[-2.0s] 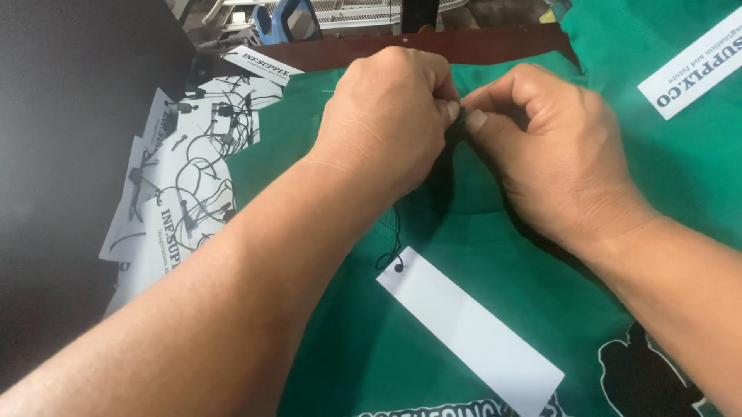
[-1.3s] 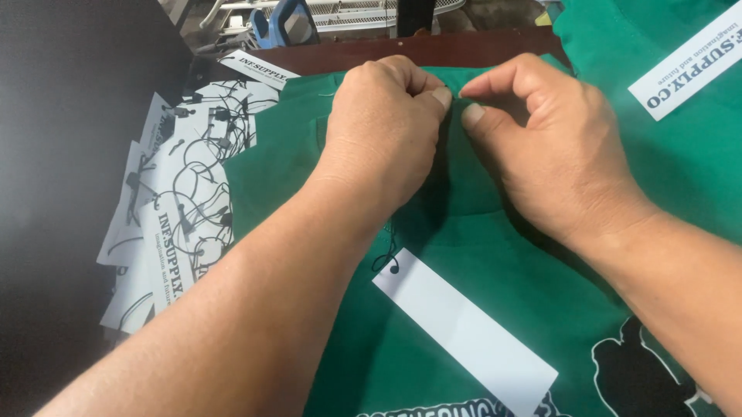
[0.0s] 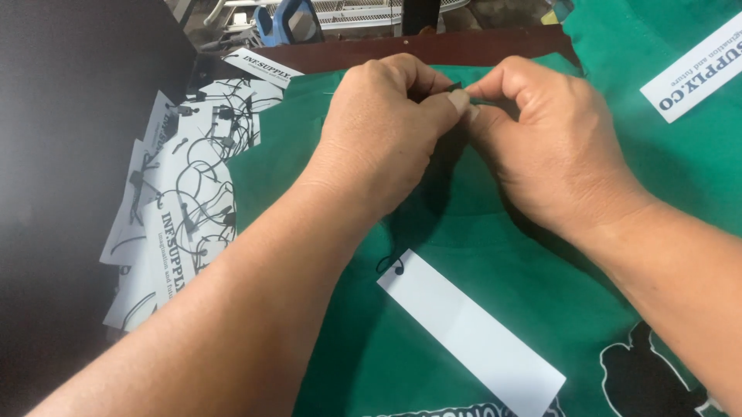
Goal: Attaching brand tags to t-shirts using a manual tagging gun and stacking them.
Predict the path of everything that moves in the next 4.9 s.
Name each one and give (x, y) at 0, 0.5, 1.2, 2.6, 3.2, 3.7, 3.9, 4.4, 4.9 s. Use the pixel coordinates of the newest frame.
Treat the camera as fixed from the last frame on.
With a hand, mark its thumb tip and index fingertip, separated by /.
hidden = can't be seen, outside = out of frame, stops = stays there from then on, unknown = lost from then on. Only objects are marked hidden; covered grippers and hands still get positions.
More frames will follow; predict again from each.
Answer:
left hand: (460, 102)/(450, 113) (434, 96)/(429, 117) (447, 97)/(449, 117) (451, 85)/(450, 120) (444, 85)/(453, 111) (438, 95)/(440, 122) (434, 96)/(436, 120) (439, 98)/(447, 120) (441, 93)/(445, 117)
right hand: (462, 105)/(462, 110) (469, 108)/(470, 107) (470, 106)/(471, 116) (471, 101)/(476, 121) (472, 105)/(475, 111) (476, 106)/(473, 106) (476, 108)/(473, 110) (471, 107)/(471, 112) (477, 109)/(473, 109)

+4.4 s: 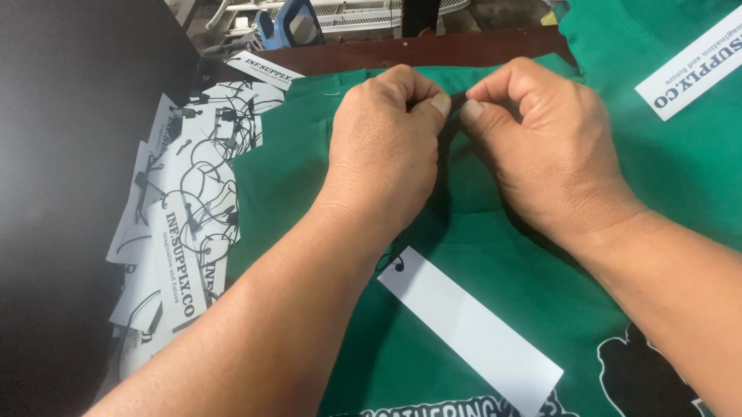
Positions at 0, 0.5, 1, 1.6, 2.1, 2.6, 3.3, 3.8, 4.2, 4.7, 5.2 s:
left hand: (437, 98)/(445, 120) (439, 93)/(443, 117) (456, 93)/(461, 107) (439, 102)/(443, 123) (450, 90)/(447, 108) (421, 61)/(425, 82) (435, 94)/(435, 111) (451, 94)/(431, 137) (440, 100)/(435, 126) (437, 92)/(449, 119) (454, 95)/(453, 116)
right hand: (469, 106)/(470, 111) (475, 108)/(471, 108) (465, 110)/(465, 119) (500, 122)/(479, 103) (461, 110)/(467, 108) (474, 109)/(474, 114) (472, 113)/(470, 113) (476, 108)/(476, 124) (482, 119)/(478, 126) (473, 109)/(471, 117) (467, 109)/(471, 121)

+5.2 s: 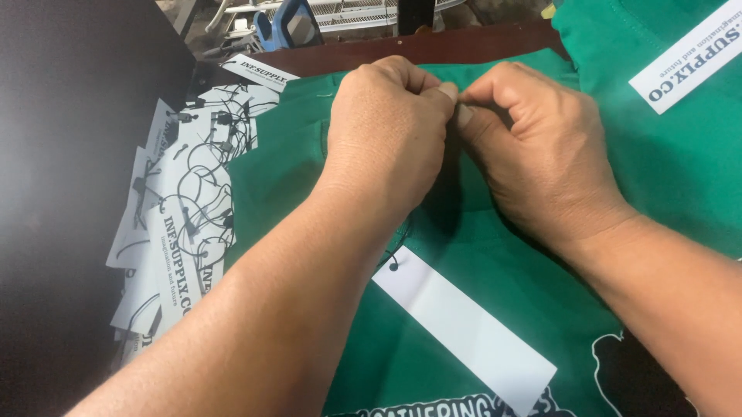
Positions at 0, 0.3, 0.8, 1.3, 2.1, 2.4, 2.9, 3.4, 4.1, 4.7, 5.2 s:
left hand: (445, 93)/(444, 114) (445, 106)/(449, 114) (452, 88)/(440, 120) (434, 59)/(434, 101) (437, 97)/(441, 120) (437, 94)/(442, 119) (441, 100)/(439, 119) (444, 84)/(441, 112) (446, 85)/(441, 111) (420, 76)/(427, 89) (437, 80)/(435, 103)
right hand: (458, 106)/(463, 119) (458, 104)/(464, 116) (455, 107)/(463, 118) (464, 108)/(462, 108) (465, 107)/(465, 114) (465, 107)/(464, 117) (466, 106)/(468, 117) (463, 102)/(471, 118) (463, 106)/(468, 100) (475, 103)/(473, 104) (472, 103)/(474, 100)

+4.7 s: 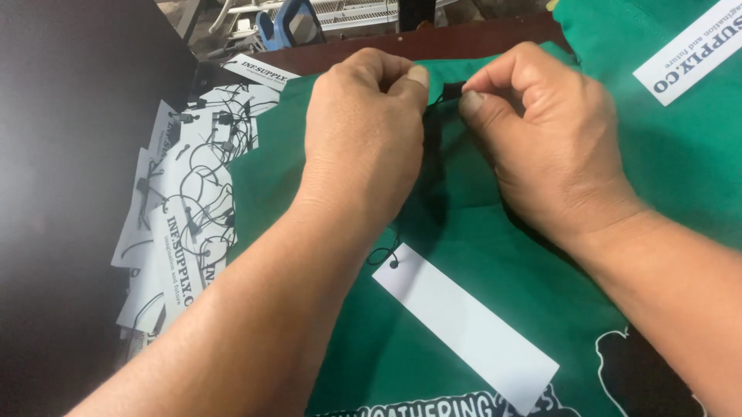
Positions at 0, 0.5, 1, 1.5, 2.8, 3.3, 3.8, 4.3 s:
green printed t-shirt: (454, 328) (453, 328) (454, 326) (447, 324) (449, 282) (439, 319) stops
white brand tag with black string: (465, 327) (463, 326) (464, 325) (466, 324) (434, 208) (415, 195) stops
left hand: (417, 72)/(424, 85) (434, 76)/(432, 99) (443, 87)/(439, 108) (438, 92)/(434, 110) (378, 77)/(350, 43) (600, 363)/(559, 255) outside/(582, 292) outside/(619, 355)
right hand: (473, 98)/(472, 100) (470, 98)/(473, 95) (474, 103)/(463, 103) (480, 80)/(474, 109) outside/(718, 74) (583, 261)/(563, 271) (612, 318)/(586, 306) (623, 318)/(592, 310)

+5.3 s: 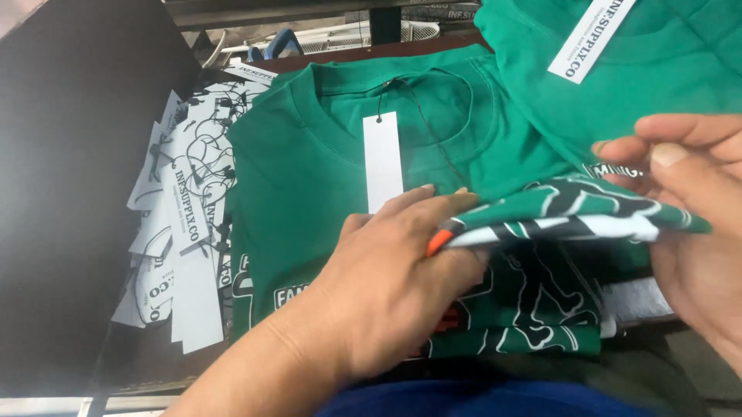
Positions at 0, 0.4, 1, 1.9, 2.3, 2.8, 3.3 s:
green printed t-shirt: (406, 226) (402, 224) (408, 225) (372, 227) (407, 237) (402, 230) (423, 217)
left hand: (476, 252)/(477, 204) (457, 214)/(445, 248) (460, 279)/(469, 214) (427, 288)/(439, 146) (553, 274)/(539, 278) (394, 192)/(404, 237) (463, 298)/(463, 177)
right hand: (661, 152)/(646, 126) (625, 165)/(622, 145) (635, 145)/(584, 151) (593, 63)/(535, 86) (608, 68)/(546, 92) (524, 46)/(504, 79) (469, 66)/(463, 36)

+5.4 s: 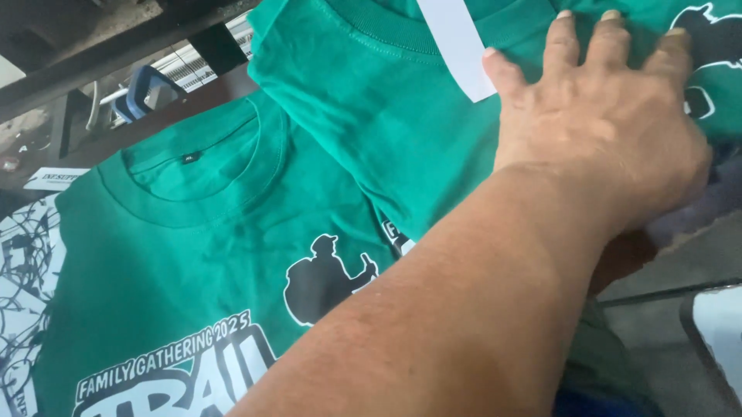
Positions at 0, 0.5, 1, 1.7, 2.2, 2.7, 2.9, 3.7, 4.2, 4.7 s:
green printed t-shirt: (522, 104) (302, 130) stops
black tag string: hidden hidden hidden hidden hidden outside outside (141, 256) (75, 280) (35, 285)
white printed brand tag: (8, 390) (8, 390) (8, 390) (8, 390) (8, 390) (8, 390) (8, 390) (8, 390) outside outside
left hand: (734, 130)/(685, 14) (273, 243)/(228, 192) (136, 274)/(132, 245) (53, 273)/(65, 276) (27, 266)/(26, 281) outside outside (122, 227)/(102, 228) (23, 347)/outside outside

